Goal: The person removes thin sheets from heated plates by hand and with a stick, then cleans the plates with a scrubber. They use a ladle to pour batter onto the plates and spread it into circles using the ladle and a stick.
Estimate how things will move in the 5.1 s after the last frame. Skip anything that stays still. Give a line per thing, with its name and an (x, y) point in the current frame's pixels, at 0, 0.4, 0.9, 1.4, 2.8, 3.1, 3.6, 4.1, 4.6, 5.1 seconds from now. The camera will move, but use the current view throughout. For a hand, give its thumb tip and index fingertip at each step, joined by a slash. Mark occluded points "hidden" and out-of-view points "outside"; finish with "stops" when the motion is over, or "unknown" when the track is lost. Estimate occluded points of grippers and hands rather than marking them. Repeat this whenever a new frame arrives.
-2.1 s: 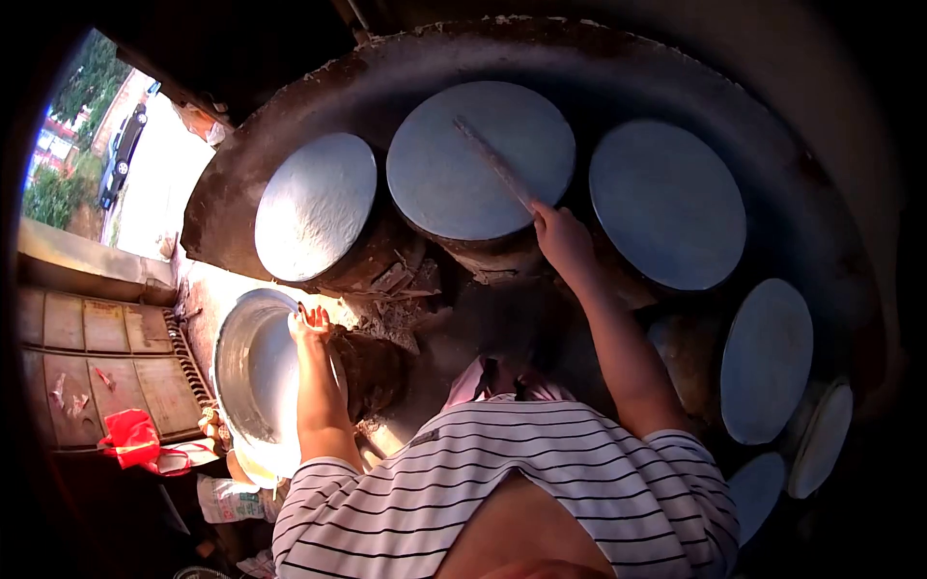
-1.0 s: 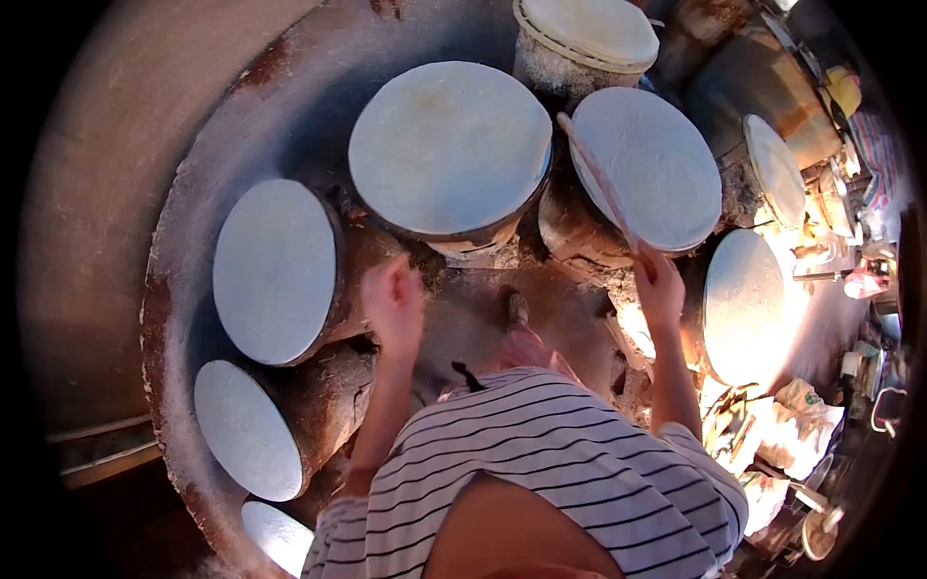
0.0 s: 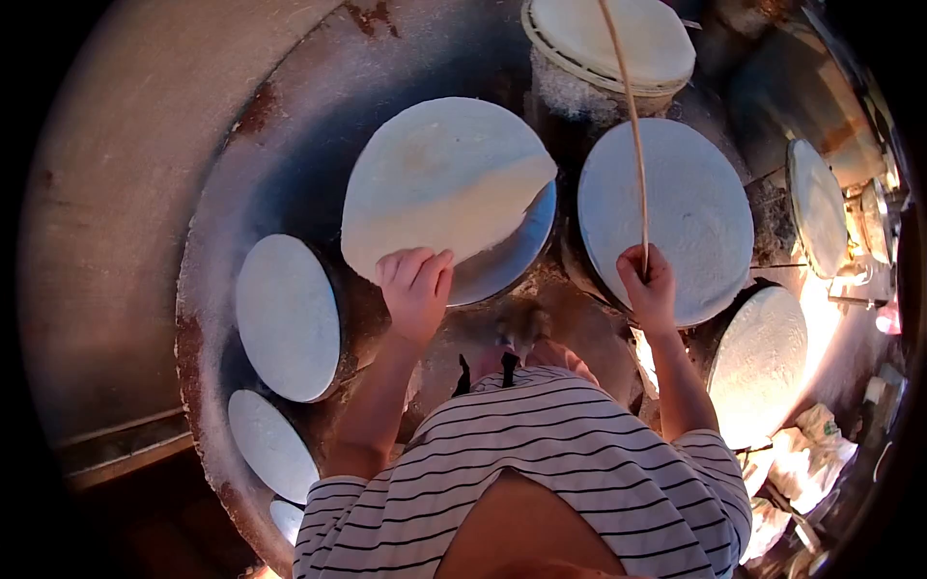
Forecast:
long flat wooden stick: (636, 138) (548, 51) (666, 0) (704, 26) (393, 429) (357, 544) outside (413, 576) outside outside
thin round pale cooked sheet: (442, 188) (440, 137) (525, 20) (620, 28) (604, 34) stops
left hand: (446, 267)/(446, 257) (430, 156)/(434, 145) outside (593, 37)/(595, 22) (406, 565)/(403, 560) (380, 560)/(380, 560) (453, 574)/(452, 574) (446, 573)/(445, 572) outside outside
right hand: (620, 259)/(625, 262) (557, 104)/(552, 109) (631, 47)/(644, 54) (680, 55)/(685, 59) (411, 443)/(430, 440) (376, 541)/(364, 538) (401, 570)/(403, 566) (410, 570)/(410, 567) outside outside

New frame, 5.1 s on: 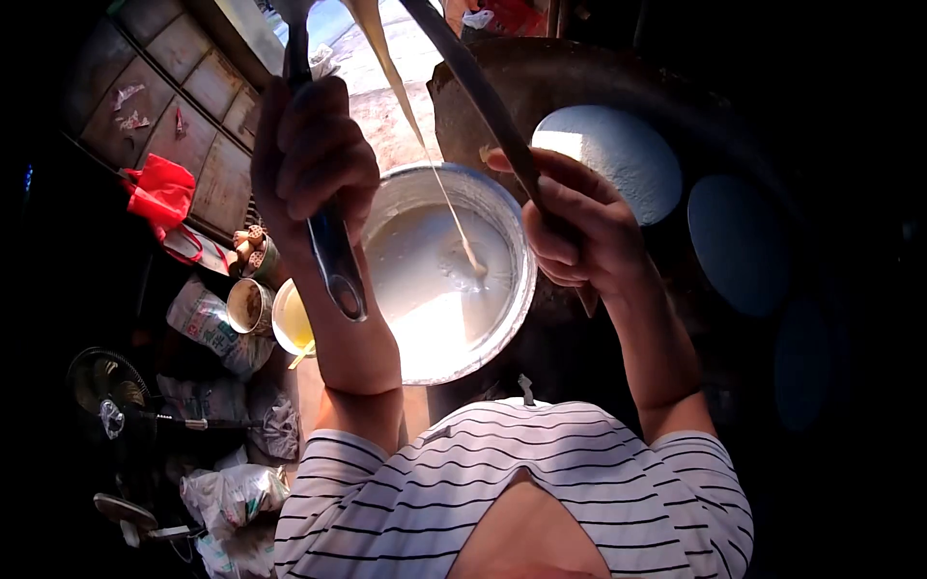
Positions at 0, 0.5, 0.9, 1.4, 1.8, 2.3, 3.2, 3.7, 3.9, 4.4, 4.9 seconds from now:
long flat wooden stick: (500, 130) (515, 250) (638, 294) (766, 515) (715, 559) (723, 569) (763, 549) (763, 548) (778, 537) (772, 549) (775, 544)
metal ladle: (310, 123) (403, 221) (633, 234) (820, 518) (778, 571) (762, 553) (796, 515) (819, 505) (815, 499) (819, 510) (809, 531)
left hand: (292, 93)/(298, 141) (394, 242)/(411, 236) (592, 229)/(580, 240) (814, 490)/(807, 493) (780, 555)/(779, 552) (753, 542)/(761, 542) (784, 508)/(793, 506) (812, 488)/(814, 495) (807, 483)/(811, 487) (809, 486)/(809, 495) (796, 512)/(801, 512)
right hand: (552, 187)/(497, 166) (557, 317)/(537, 305) (644, 373)/(634, 355) (722, 541)/(733, 542) (685, 567)/(688, 573) (702, 557)/(704, 564) (734, 554)/(742, 553) (740, 547)/(749, 546) (750, 546)/(758, 543) (742, 558)/(750, 554) (745, 561)/(756, 554)

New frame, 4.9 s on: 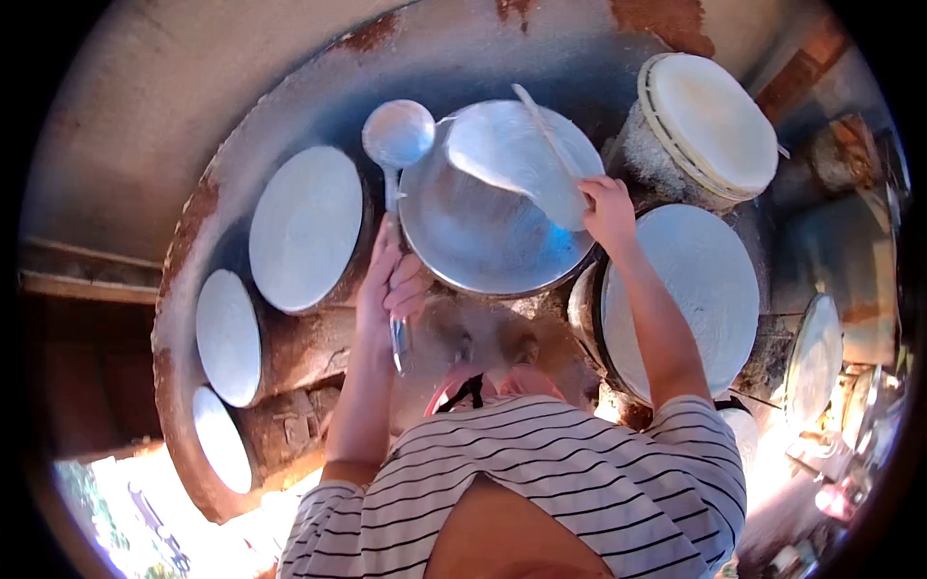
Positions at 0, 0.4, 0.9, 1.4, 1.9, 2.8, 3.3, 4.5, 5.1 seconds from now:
long flat wooden stick: (555, 148) (535, 137) (493, 137) (464, 188) (514, 212) (400, 264) (481, 296) (570, 260) (579, 277)
metal ladle: (392, 217) (373, 205) (372, 225) (355, 238) (348, 274) (299, 304) (272, 337) (435, 282) (470, 254)
left hand: (389, 249)/(396, 221) (376, 245)/(378, 209) (361, 240)/(365, 238) (340, 238)/(339, 264) (340, 271)/(338, 294) (294, 293)/(286, 311) (268, 327)/(260, 348) (425, 275)/(410, 302) (467, 245)/(449, 267)
right hand: (583, 210)/(571, 188) (577, 196)/(559, 179) (545, 183)/(531, 176) (535, 198)/(526, 200) (586, 213)/(573, 209) (408, 291)/(416, 278) (467, 315)/(480, 306) (574, 308)/(579, 291) (574, 342)/(584, 320)

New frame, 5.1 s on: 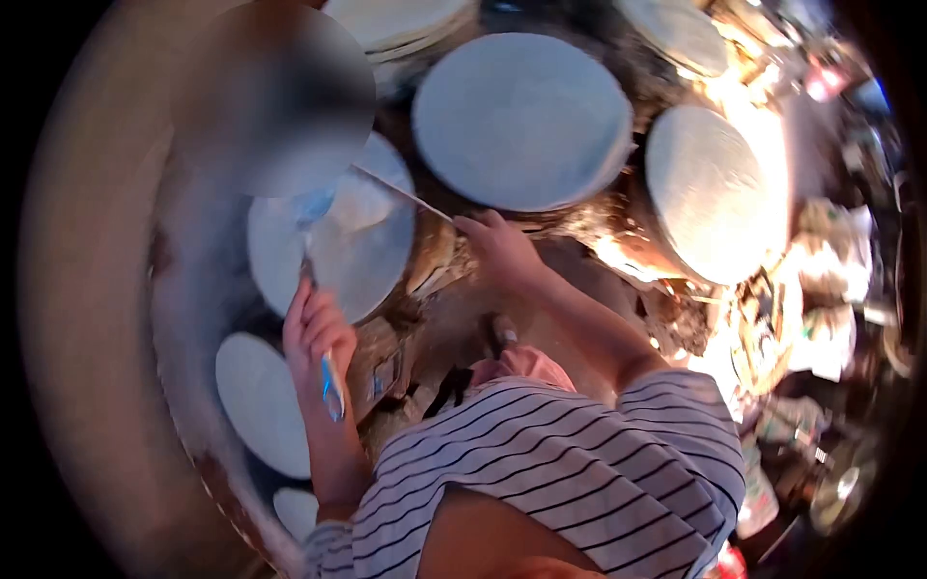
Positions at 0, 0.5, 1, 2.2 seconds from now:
long flat wooden stick: (416, 200) (421, 218) (369, 194) (415, 515)
metal ladle: (309, 282) (292, 281) (327, 325) (530, 576)
left hand: (302, 281)/(306, 307) (288, 270)/(294, 291) (317, 326)/(322, 349) outside
right hand: (475, 238)/(461, 218) (472, 258)/(457, 242) (434, 249)/(421, 229) (470, 503)/(448, 496)

